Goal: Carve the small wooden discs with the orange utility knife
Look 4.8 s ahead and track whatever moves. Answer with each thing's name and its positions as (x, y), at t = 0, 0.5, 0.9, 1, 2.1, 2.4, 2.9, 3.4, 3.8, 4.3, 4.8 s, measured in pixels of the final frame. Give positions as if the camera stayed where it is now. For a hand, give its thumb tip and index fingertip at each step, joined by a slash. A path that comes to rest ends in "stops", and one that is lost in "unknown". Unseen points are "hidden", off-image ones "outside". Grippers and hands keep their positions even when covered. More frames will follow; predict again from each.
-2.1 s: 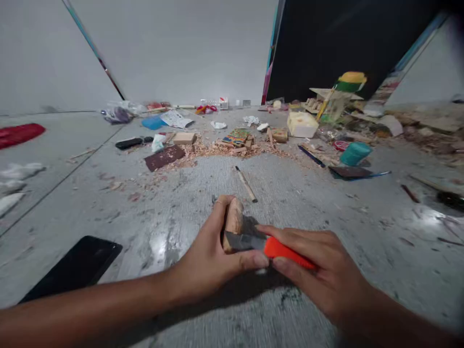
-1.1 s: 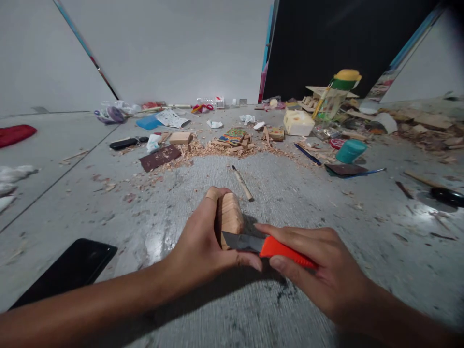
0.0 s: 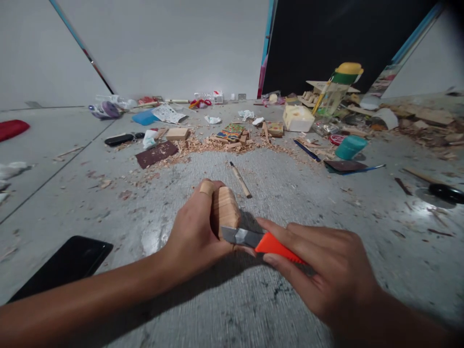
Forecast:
wooden disc with teal triangle: (225, 212) (226, 213) (226, 218) (224, 217) (220, 224) (223, 218) (228, 227) (227, 226) (226, 225) (226, 221) (228, 215)
orange utility knife: (270, 245) (270, 242) (303, 208) (288, 230) (314, 183) (282, 222) (264, 250) (308, 183) (266, 256) (264, 246) (268, 231)
left hand: (248, 235)/(228, 196) (242, 231)/(227, 197) (234, 236)/(233, 199) (232, 235)/(231, 206) (227, 239)/(223, 215) (237, 243)/(245, 204) (239, 267)/(238, 243) unknown
right hand: (269, 251)/(258, 226) (270, 249)/(260, 223) (296, 207)/(287, 190) (283, 234)/(269, 211) (298, 189)/(292, 183) (274, 225)/(268, 223) (264, 260)/(254, 229) (306, 181)/(300, 180) (260, 269)/(260, 259) (263, 259)/(259, 231) (265, 240)/(260, 219)

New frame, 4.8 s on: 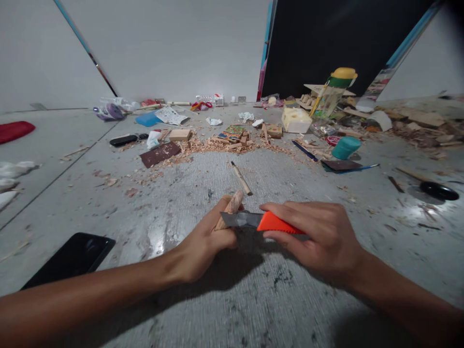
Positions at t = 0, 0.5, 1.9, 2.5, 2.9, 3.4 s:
wooden disc with teal triangle: (231, 210) (212, 217) (220, 216) (208, 215) (210, 218) (199, 221)
orange utility knife: (268, 223) (343, 162) (275, 220) (251, 235) (247, 243) (340, 182)
left hand: (239, 243)/(241, 223) (216, 251)/(233, 222) (223, 246)/(230, 228) (224, 240)/(218, 219) (226, 244)/(220, 227) (213, 253)/(216, 228)
right hand: (265, 231)/(260, 213) (319, 166)/(316, 168) (277, 229)/(272, 210) (246, 243)/(257, 250) (234, 252)/(252, 258) (313, 173)/(313, 183)

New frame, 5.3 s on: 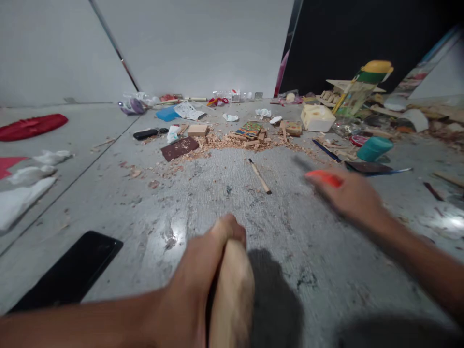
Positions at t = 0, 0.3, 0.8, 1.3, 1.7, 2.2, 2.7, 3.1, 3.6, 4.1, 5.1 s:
wooden disc with teal triangle: (232, 295) (228, 231) (236, 224) (230, 222) (225, 219) (237, 226) (239, 235) (234, 230) (238, 234) (226, 270) (237, 228)
orange utility knife: (321, 177) (298, 220) (277, 252) (277, 251) (280, 231) (279, 251) (287, 248) (300, 234) (280, 257) (341, 175) (283, 256)
left hand: (237, 253)/(228, 233) (246, 256)/(247, 219) (259, 263)/(258, 205) (277, 257)/(246, 215) (262, 231)/(239, 206) (276, 275)/(257, 219) (249, 294)/(252, 264) (251, 269)/(260, 229) (247, 267)/(244, 244) (241, 282)/(244, 246) (264, 270)/(242, 231)
right hand: (302, 182)/(318, 202) (287, 223)/(304, 237) (266, 258)/(283, 265) (268, 251)/(285, 265) (267, 234)/(283, 240) (265, 255)/(283, 265) (280, 232)/(295, 238) (286, 238)/(300, 251) (268, 258)/(287, 268) (317, 178)/(326, 191) (276, 260)/(285, 268)

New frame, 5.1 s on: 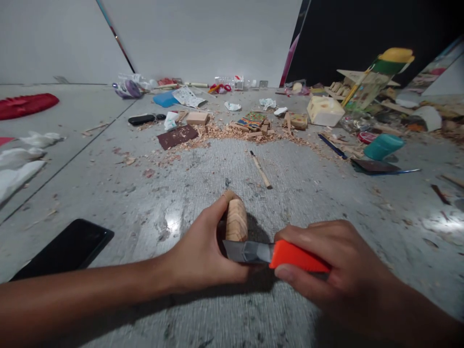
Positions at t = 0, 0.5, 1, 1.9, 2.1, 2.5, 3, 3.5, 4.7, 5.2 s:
wooden disc with teal triangle: (236, 223) (234, 221) (227, 233) (236, 231) (238, 227) (228, 227) (228, 234) (232, 229) (243, 248) (244, 250)
orange utility knife: (283, 255) (284, 259) (284, 259) (286, 259) (287, 245) (335, 179) (292, 246) (275, 260) (275, 207) (275, 207)
left hand: (262, 269)/(241, 227) (253, 256)/(234, 220) (250, 258)/(230, 226) (257, 276)/(239, 231) (254, 269)/(237, 236) (244, 277)/(256, 223) (254, 288)/(254, 224) (251, 251)/(238, 224) (243, 273)/(249, 237) (245, 276)/(252, 234)

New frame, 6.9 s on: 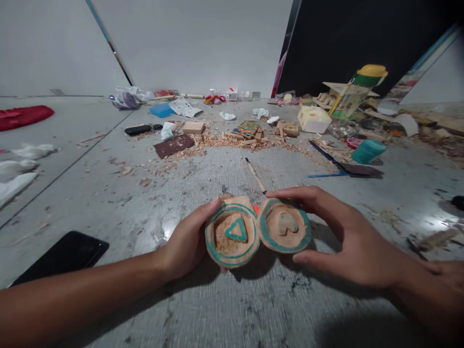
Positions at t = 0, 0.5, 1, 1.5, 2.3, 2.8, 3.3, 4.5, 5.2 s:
wooden disc with teal triangle: (232, 233) (231, 234) (240, 228) (233, 222) (225, 221) (221, 227) (223, 219) (223, 237) (252, 264)
orange utility knife: (256, 208) (256, 208) (256, 208) (271, 214) (269, 246) (289, 214) (269, 242) (322, 171) (337, 181)
left hand: (229, 196)/(249, 208) (232, 197)/(253, 206) (239, 240)/(251, 209) (237, 249)/(257, 202) (265, 261)/(237, 216) (258, 256)/(232, 206) (258, 251)/(234, 209) (258, 267)/(241, 224) (266, 317)/(261, 235)
right hand: (288, 256)/(274, 200) (287, 239)/(277, 192) (341, 189)/(334, 173) (293, 221)/(275, 210) (278, 258)/(260, 236) (290, 232)/(275, 208) (276, 251)/(258, 230) (313, 180)/(312, 171) (262, 180)/(251, 179)

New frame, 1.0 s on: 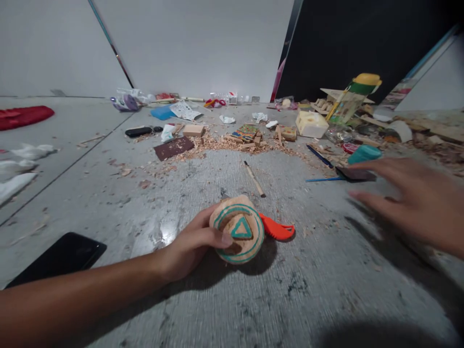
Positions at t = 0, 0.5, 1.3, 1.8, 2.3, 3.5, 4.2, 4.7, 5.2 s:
wooden disc with teal triangle: (238, 231) (231, 225) (224, 224) (220, 230) (222, 222) (221, 240) (249, 267) (249, 274) (249, 268)
orange utility knife: (270, 227) (269, 218) (267, 249) (286, 218) (267, 245) (318, 176) (333, 185) stops
thin wooden-handled carving chisel: (254, 179) (254, 179) (254, 179) (254, 179) (254, 179) (254, 179) (254, 180) (309, 257) (287, 289)
left hand: (237, 243)/(249, 213) (234, 251)/(255, 205) (262, 264)/(236, 219) (255, 258)/(231, 209) (255, 254)/(233, 212) (255, 269)/(239, 227) (263, 320)/(258, 238) (252, 327)/(261, 244) (256, 314)/(257, 242)
right hand: (337, 194)/(330, 178) (290, 225)/(273, 213) (275, 261)/(257, 239) (286, 235)/(272, 212) (273, 254)/(256, 233) (310, 184)/(309, 176) (261, 183)/(249, 182) (293, 232)/(276, 259) (269, 273)/(254, 291)

